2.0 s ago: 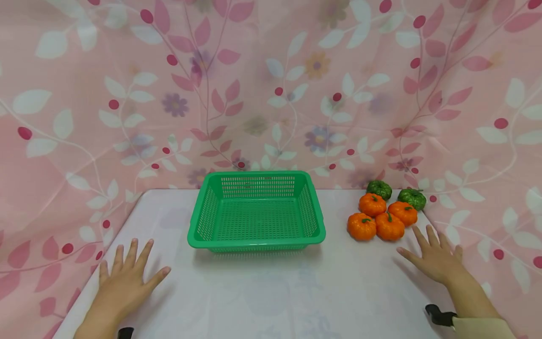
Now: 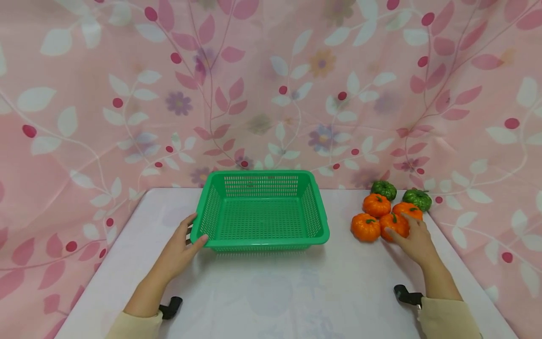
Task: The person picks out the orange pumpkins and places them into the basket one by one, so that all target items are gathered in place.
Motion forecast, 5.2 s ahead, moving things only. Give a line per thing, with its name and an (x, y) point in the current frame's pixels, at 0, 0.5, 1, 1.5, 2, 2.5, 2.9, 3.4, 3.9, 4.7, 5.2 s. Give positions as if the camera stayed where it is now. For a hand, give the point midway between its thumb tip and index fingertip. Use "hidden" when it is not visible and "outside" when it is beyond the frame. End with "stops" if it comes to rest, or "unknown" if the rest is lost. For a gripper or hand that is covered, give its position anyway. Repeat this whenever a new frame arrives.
small orange pumpkin: (394, 227) (394, 227) (394, 227) (393, 227) (395, 227) (399, 223) (400, 217) (393, 209) (373, 198) (334, 193) (317, 190)
right hand: (394, 222) (395, 222) (395, 223) (394, 224) (395, 225) (400, 221) (400, 215) (392, 207) (373, 197) (333, 192) (315, 189)

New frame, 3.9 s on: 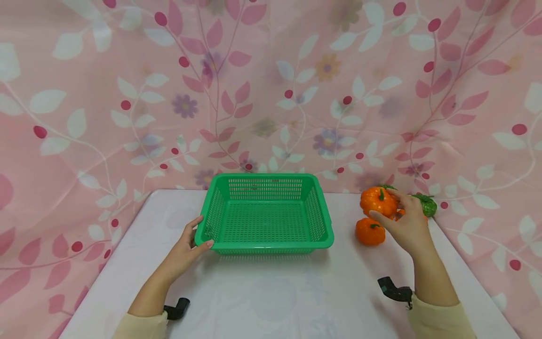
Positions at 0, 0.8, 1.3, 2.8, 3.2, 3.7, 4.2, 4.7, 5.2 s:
small orange pumpkin: (379, 202) (339, 196) (322, 193) (261, 208) (252, 210) (242, 215) (238, 221) (238, 225) (238, 227)
right hand: (379, 201) (338, 195) (319, 192) (256, 207) (246, 208) (237, 214) (232, 220) (233, 223) (233, 225)

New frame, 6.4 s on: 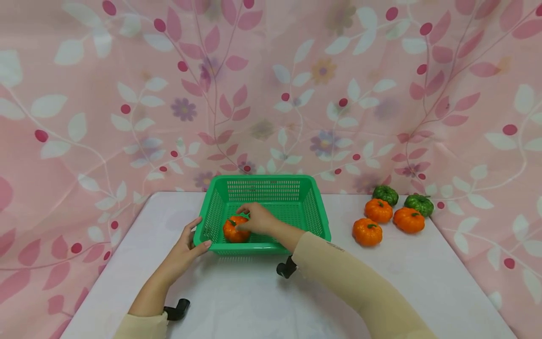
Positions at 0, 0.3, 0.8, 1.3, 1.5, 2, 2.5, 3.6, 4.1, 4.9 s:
right hand: (232, 223) (234, 221) (243, 220) (254, 219) (261, 217) (287, 208) (316, 205) (356, 209) (363, 215) (366, 222)

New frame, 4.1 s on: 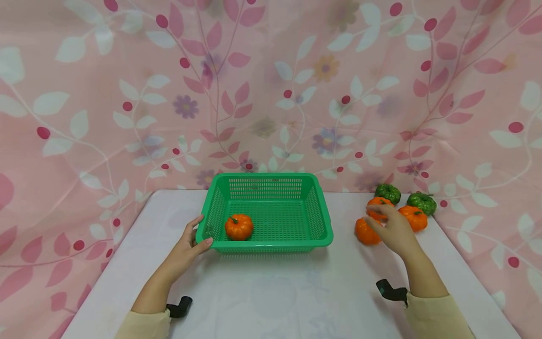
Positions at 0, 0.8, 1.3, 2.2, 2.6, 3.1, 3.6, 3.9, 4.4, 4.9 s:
small orange pumpkin: (368, 231) (368, 231) (369, 231) (368, 230) (369, 230) (369, 225) (369, 216) (365, 212) (350, 203) (335, 194)
right hand: (365, 214) (368, 221) (367, 225) (367, 227) (367, 226) (368, 222) (367, 213) (364, 208) (350, 200) (334, 190)

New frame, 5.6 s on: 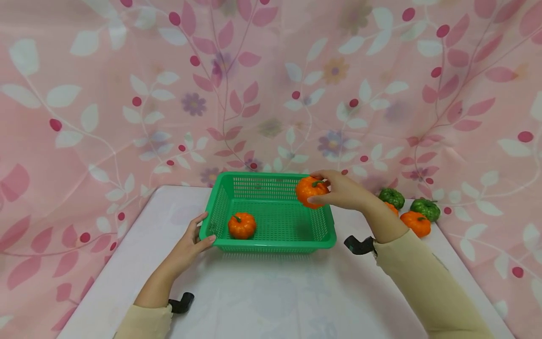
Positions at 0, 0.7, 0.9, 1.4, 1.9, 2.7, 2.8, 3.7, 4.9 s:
small orange pumpkin: (313, 192) (286, 188) (279, 188) (271, 193) (268, 196) (265, 205) (265, 206) (263, 207) (260, 207)
right hand: (308, 188) (280, 185) (274, 185) (264, 190) (262, 193) (260, 201) (260, 201) (263, 202) (265, 193)

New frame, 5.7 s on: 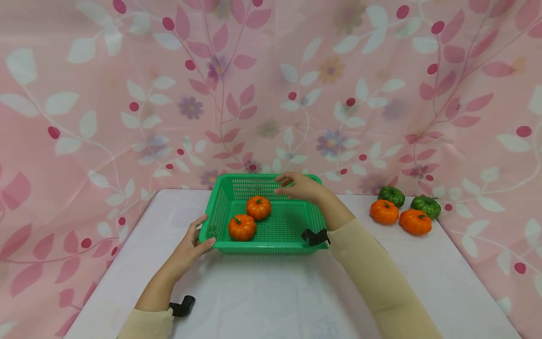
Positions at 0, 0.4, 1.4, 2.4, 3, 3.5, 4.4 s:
right hand: (273, 187) (280, 189) (323, 186) (375, 194) (405, 206) (419, 211) (422, 216)

